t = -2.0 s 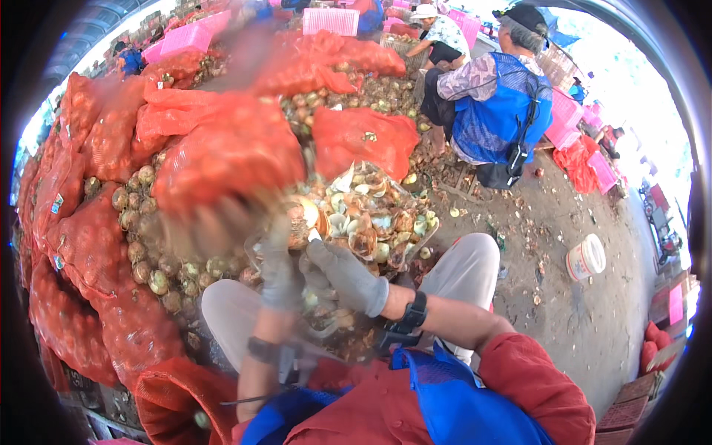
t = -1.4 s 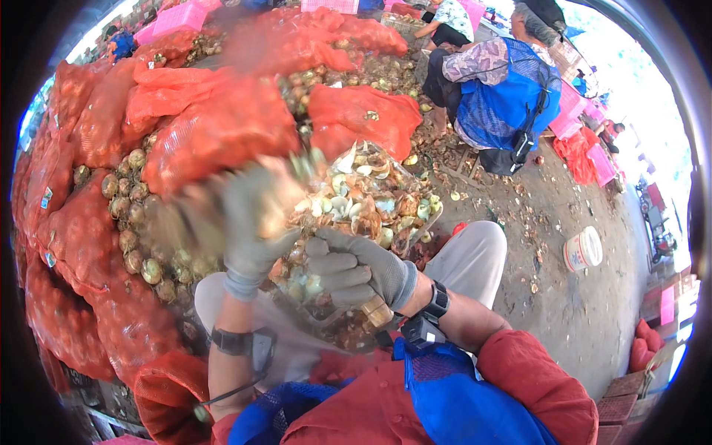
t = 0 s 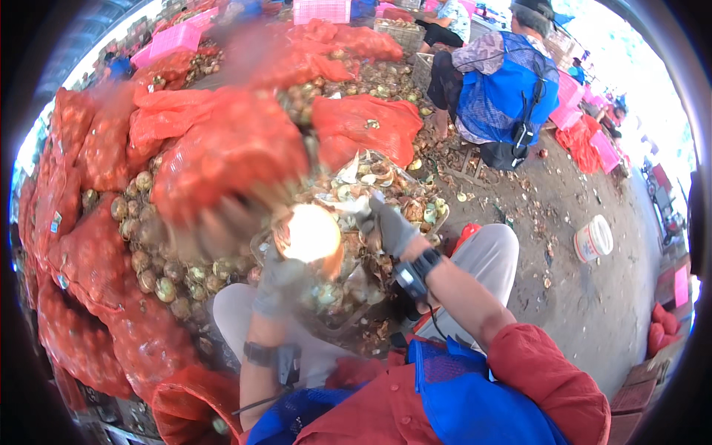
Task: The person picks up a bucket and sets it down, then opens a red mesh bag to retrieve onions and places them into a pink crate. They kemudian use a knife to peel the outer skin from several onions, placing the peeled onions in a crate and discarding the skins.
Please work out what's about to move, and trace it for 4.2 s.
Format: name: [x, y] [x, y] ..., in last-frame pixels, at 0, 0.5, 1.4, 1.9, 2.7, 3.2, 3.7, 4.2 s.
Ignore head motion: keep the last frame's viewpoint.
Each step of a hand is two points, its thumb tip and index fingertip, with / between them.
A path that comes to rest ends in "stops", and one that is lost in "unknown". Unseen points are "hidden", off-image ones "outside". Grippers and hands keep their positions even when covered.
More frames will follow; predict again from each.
curved peeling knife: [376, 202] [324, 217] [360, 194] [359, 185] [357, 174] [346, 190] [345, 221] [330, 230]
onion: [308, 234] [295, 217] [311, 230] [313, 226] [324, 232] [318, 234] [296, 224] [304, 232]
left hand: [308, 250]/[302, 212] [295, 234]/[299, 204] [319, 254]/[307, 212] [307, 255]/[301, 224] [313, 247]/[315, 225] [313, 240]/[326, 212] [294, 229]/[306, 215] [319, 242]/[317, 216]
right hand: [369, 201]/[357, 205] [341, 231]/[342, 185] [358, 213]/[359, 172] [361, 204]/[344, 196] [345, 204]/[344, 196] [329, 206]/[334, 208] [357, 229]/[352, 220] [350, 224]/[343, 215]

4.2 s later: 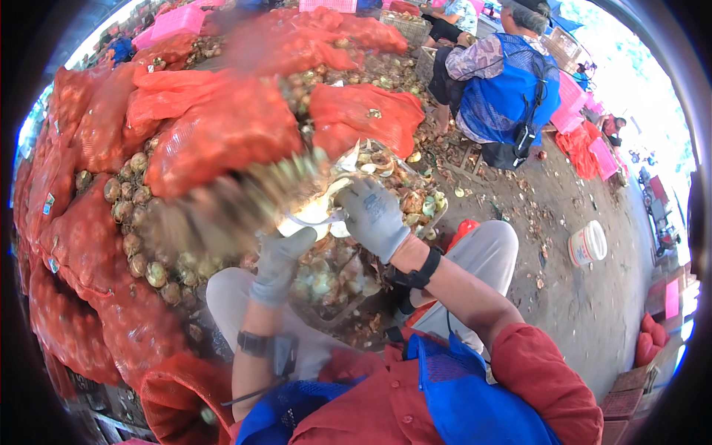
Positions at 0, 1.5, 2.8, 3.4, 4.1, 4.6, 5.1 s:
curved peeling knife: [327, 219] [297, 215] [360, 168] [407, 129] [470, 68] [319, 193] [340, 173]
onion: [300, 220] [273, 201] [290, 209] [290, 227] [288, 206] [299, 212] [164, 346]
left hand: [315, 230]/[314, 204] [271, 222]/[273, 192] [266, 218]/[286, 185] [261, 247]/[303, 195] [280, 239]/[277, 186] [302, 230]/[295, 187] [173, 346]/[159, 321]
right hand: [347, 213]/[341, 203] [309, 230]/[310, 182] [341, 200]/[327, 212] [412, 148]/[409, 171] [440, 90]/[422, 96] [338, 208]/[332, 175] [352, 187]/[341, 171]

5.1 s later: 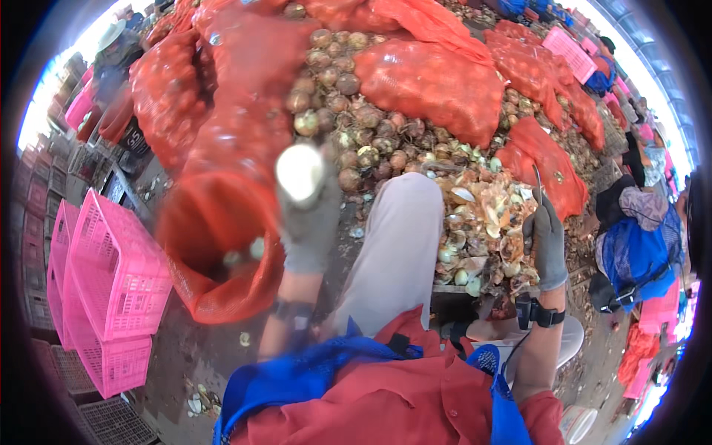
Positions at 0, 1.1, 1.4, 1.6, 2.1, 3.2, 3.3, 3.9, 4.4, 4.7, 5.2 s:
curved peeling knife: [540, 191] [564, 184] [561, 176] [558, 175] [534, 178] hidden hidden [551, 198] [573, 176] [572, 175] [527, 206]
orange-skinned onion: hidden hidden [367, 155] [399, 105] [495, 147] [499, 175] [497, 177] [527, 187] [498, 175] [504, 172] [516, 185]
left hand: [319, 178]/[313, 151] [354, 193]/[350, 187] [367, 156]/[371, 153] [401, 103]/[408, 103] [489, 120]/[505, 135] [497, 161]/[498, 150] [496, 164]/[497, 152] [519, 217]/[527, 165] [495, 193]/[503, 158] [490, 175]/[495, 163] [509, 199]/[510, 182]
right hand: [543, 207]/[538, 190] [568, 190]/[556, 189] [563, 184]/[553, 182] [557, 182]/[551, 174] [534, 199]/[524, 189] [515, 193]/[517, 193] [511, 192]/[514, 192] [543, 202]/[544, 204] [557, 181]/[550, 182] [556, 181]/[542, 189] [540, 229]/[540, 218]

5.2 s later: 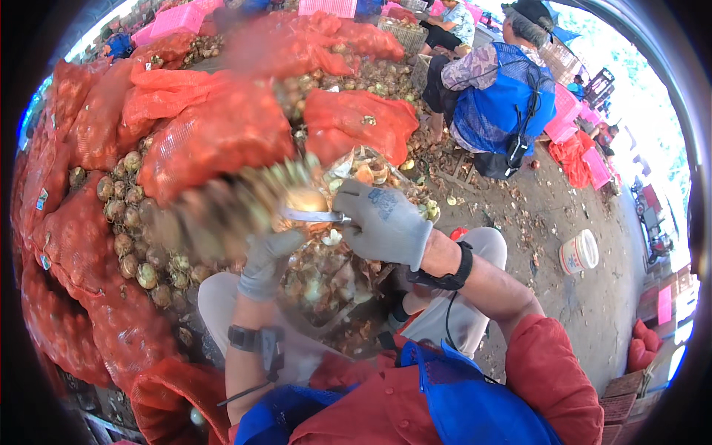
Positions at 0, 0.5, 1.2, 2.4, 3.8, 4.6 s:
curved peeling knife: [324, 217] [337, 220] [306, 238] [322, 254] [299, 220] [270, 207]
orange-skinned onion: [300, 207] [303, 230] [310, 233] [277, 221] [257, 211] [266, 206]
left hand: [295, 236]/[300, 201] [322, 247]/[311, 205] [328, 259]/[313, 211] [255, 245]/[278, 210] [265, 237]/[260, 200] [257, 224]/[277, 194]
right hand: [355, 223]/[346, 213] [359, 222]/[352, 210] [354, 244]/[350, 229] [318, 284]/[308, 278] [310, 239]/[318, 173] [295, 226]/[282, 197]

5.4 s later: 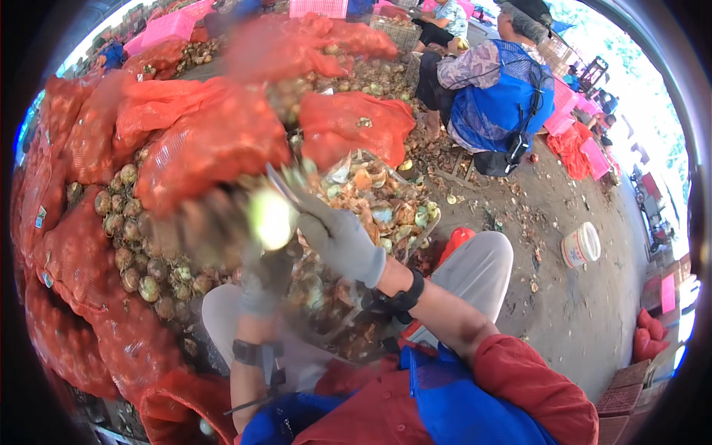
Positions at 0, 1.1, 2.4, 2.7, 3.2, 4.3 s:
curved peeling knife: [291, 198] [343, 162] [341, 171] [338, 168] [342, 203] [334, 199]
orange-skinned onion: [270, 218] [268, 233] [288, 221] [292, 223] [276, 212] [273, 222]
left hand: [243, 234]/[271, 203] [273, 252]/[266, 201] [272, 251]/[288, 205] [275, 236]/[278, 202] [252, 213]/[276, 197] [279, 247]/[247, 191]
right hand: [301, 222]/[294, 184] [340, 205]/[328, 177] [318, 194]/[313, 192] [319, 194]/[316, 206] [331, 222]/[340, 189] [338, 213]/[349, 180]

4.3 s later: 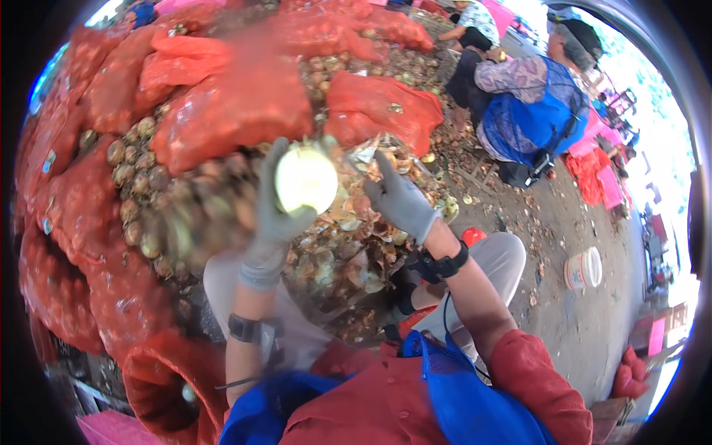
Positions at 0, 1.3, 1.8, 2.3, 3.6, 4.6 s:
curved peeling knife: [365, 172] [361, 113] [265, 124] [365, 140] [356, 135] [399, 132]
dark brown onion: hidden hidden [209, 170] [304, 161] [292, 151] [317, 157]
left hand: [309, 207]/[281, 147] [248, 268]/[228, 265] [219, 180]/[203, 155] [279, 165]/[303, 138] [300, 145]/[286, 130] [338, 180]/[305, 128]
right hand: [368, 187]/[383, 156] [359, 117]/[361, 107] [258, 130]/[258, 127] [359, 155]/[357, 114] [350, 147]/[341, 155] [378, 149]/[372, 127]

